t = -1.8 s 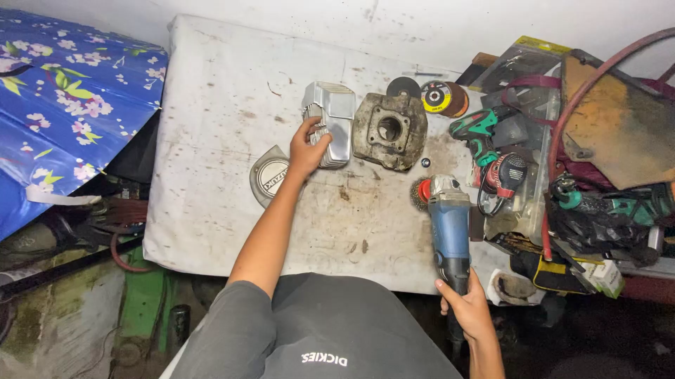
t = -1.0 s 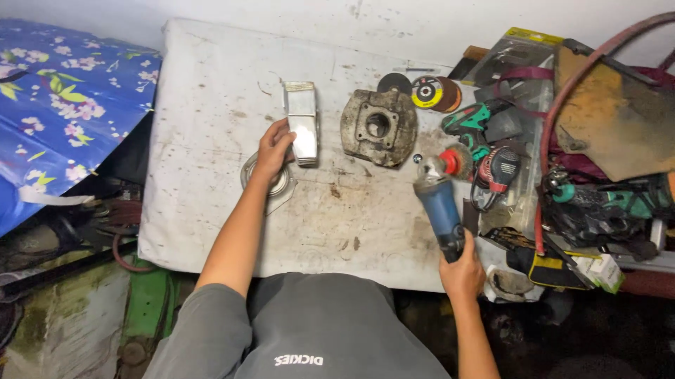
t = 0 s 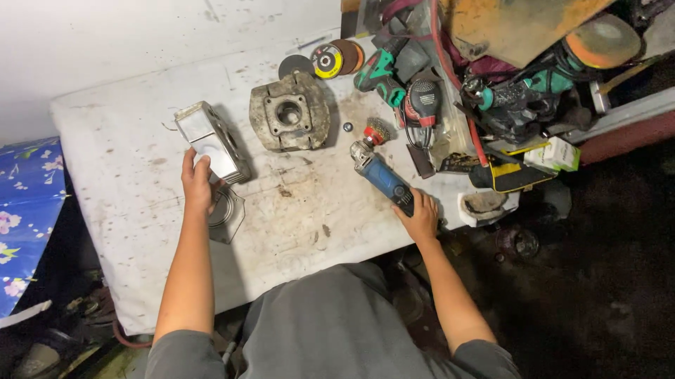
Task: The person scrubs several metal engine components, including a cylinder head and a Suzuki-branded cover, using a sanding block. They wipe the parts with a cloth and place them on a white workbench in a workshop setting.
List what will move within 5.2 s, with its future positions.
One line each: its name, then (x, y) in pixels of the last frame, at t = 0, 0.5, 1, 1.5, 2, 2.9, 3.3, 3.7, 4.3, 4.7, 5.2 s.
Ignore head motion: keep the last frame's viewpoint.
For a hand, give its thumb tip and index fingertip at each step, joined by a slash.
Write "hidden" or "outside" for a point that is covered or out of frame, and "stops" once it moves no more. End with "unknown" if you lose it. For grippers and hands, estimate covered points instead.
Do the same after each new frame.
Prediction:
silver finned cylinder head: (212, 143) (217, 146) (225, 154) (232, 153) (229, 142) (240, 146) (236, 166) (231, 179) (219, 141) (253, 155) (248, 154)
round wool pad with black backing: (484, 202) (484, 202) (490, 200) (364, 233) (250, 181) (341, 205) (389, 215) (375, 200) (278, 133) (302, 142) (297, 151)
left hand: (205, 158)/(197, 149) (216, 159)/(204, 152) (222, 168)/(212, 157) (226, 167)/(217, 156) (237, 176)/(215, 153) (243, 166)/(221, 150) (233, 182)/(227, 162) (213, 198)/(204, 180) (179, 170)/(181, 148) (212, 175)/(209, 154) (217, 178)/(210, 156)
right hand: (392, 207)/(411, 187) (443, 194)/(456, 192) (479, 195)/(495, 194) (365, 241)/(368, 226) (263, 197)/(235, 185) (357, 213)/(347, 191) (403, 226)/(399, 203) (390, 214)/(383, 191) (278, 138)/(269, 134) (299, 139)/(285, 134) (297, 147)/(298, 132)

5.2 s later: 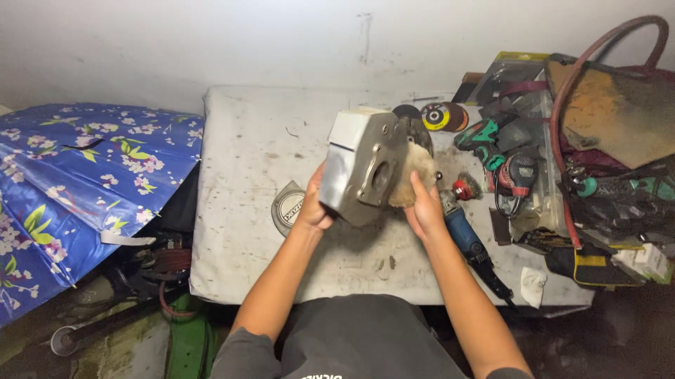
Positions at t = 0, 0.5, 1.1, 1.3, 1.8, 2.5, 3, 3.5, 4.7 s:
silver finned cylinder head: (364, 166) (273, 129) stops
round wool pad with black backing: (412, 175) (443, 257) (448, 238) (453, 173) (431, 127) (446, 186) (423, 155) (437, 162) (366, 213)
left hand: (339, 177)/(338, 158) (270, 135)/(273, 121) (300, 159)/(292, 143) (333, 211)/(324, 193) (326, 279)/(317, 270) (360, 232)/(355, 222) (348, 218)/(346, 208) (338, 208)/(333, 196) (290, 235)/(288, 228)
right hand: (413, 171)/(414, 160) (453, 255)/(455, 249) (451, 236)/(454, 229) (439, 181)/(447, 170) (427, 145)/(415, 125) (461, 180)/(447, 176) (412, 171)/(406, 146) (426, 180)/(424, 154) (364, 224)/(348, 218)

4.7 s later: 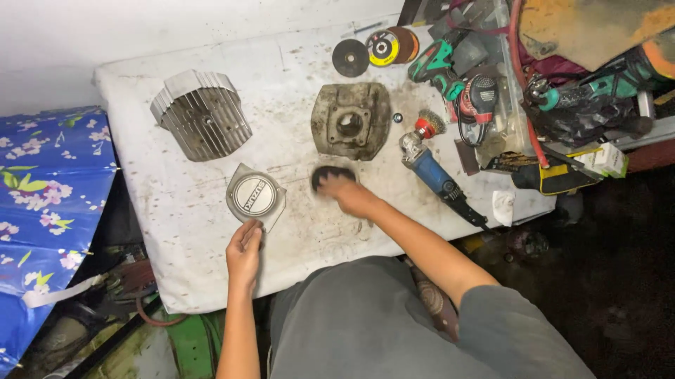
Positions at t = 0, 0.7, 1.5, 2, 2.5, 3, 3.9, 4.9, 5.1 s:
round wool pad with black backing: (333, 181) (337, 198) (346, 114) (382, 157) (386, 112) (339, 123) (387, 106) (375, 160) (381, 98)
left hand: (258, 230)/(253, 221) (252, 242)/(247, 233) (257, 242)/(253, 233) (320, 212)/(315, 199) (336, 229)/(327, 220) (340, 250)/(327, 243) (341, 168)/(331, 156) (338, 210)/(328, 198) (381, 160)/(391, 127)
right hand: (335, 193)/(315, 191) (342, 208)/(319, 210) (354, 132)/(327, 130) (386, 177)/(364, 163) (381, 134)/(369, 117) (342, 147)/(329, 144) (384, 132)/(369, 112) (387, 178)/(367, 173) (386, 123)/(369, 114)

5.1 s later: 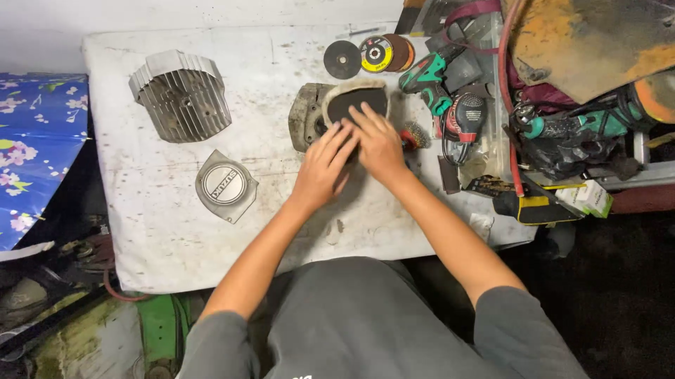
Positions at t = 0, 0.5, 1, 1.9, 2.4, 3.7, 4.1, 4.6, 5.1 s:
round wool pad with black backing: (356, 105) (355, 171) (366, 105) (337, 98) (300, 114) (296, 155) (288, 100) (314, 157) (368, 167)
left hand: (348, 168)/(358, 136) (346, 186)/(354, 171) (363, 126)/(366, 122) (346, 106)/(342, 109) (302, 129)/(318, 108) (292, 158)/(284, 146) (298, 129)/(300, 90) (328, 184)/(321, 150) (368, 198)/(381, 165)
right hand: (359, 132)/(343, 120) (357, 195)/(345, 182) (398, 165)/(399, 153) (369, 98)/(369, 92) (371, 97)/(367, 97) (375, 100)/(370, 98) (370, 102)/(367, 101) (371, 101)/(368, 101) (394, 89)/(380, 99)

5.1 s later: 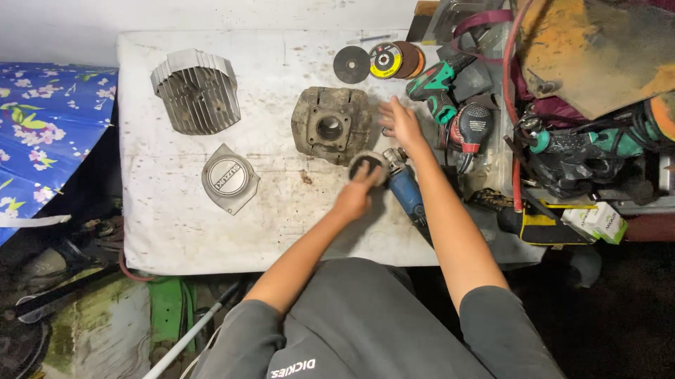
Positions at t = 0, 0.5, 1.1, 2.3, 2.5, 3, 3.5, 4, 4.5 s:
round wool pad with black backing: (367, 169) (319, 144) (363, 190) (366, 80) (363, 89) (324, 81) (338, 117) (312, 165) (305, 238)
dirty engine cylinder block: (332, 125) (332, 125) (332, 125) (332, 125) (332, 125) (327, 129) (325, 143) (300, 158) (305, 190)
left hand: (365, 201)/(380, 169) (337, 164)/(344, 148) (334, 193)/(337, 166) (284, 232)/(285, 217) (243, 248)/(242, 237) (245, 250)/(246, 241) (269, 219)/(264, 209) (287, 174)/(272, 146) (283, 224)/(277, 192)
right hand: (394, 93)/(383, 103) (414, 134)/(393, 139) (363, 205)/(367, 188) (368, 98)/(361, 73) (348, 96)/(342, 83) (296, 112)/(305, 69) (346, 128)/(345, 114) (317, 185)/(306, 165) (314, 238)/(301, 233)

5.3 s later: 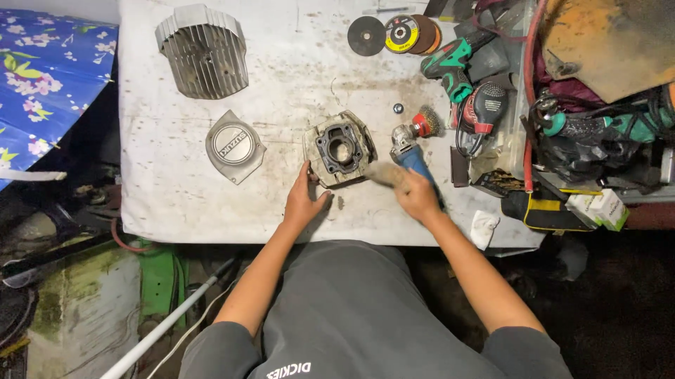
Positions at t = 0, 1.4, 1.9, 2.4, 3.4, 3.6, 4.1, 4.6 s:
round wool pad with black backing: (387, 175) (408, 142) (371, 175) (292, 130) (300, 133) (307, 126) (408, 82) (361, 99)
left hand: (328, 194)/(308, 160) (331, 216)/(311, 174) (257, 219)/(246, 203) (235, 223)/(227, 211) (233, 230)/(226, 221) (230, 247)/(223, 239) (263, 231)/(252, 223) (295, 226)/(281, 219)
right hand: (398, 187)/(394, 171) (395, 147)/(392, 130) (366, 185)/(374, 171) (297, 155)/(279, 127) (311, 136)/(296, 145) (327, 129)/(306, 135) (423, 94)/(404, 83) (368, 122)/(345, 106)

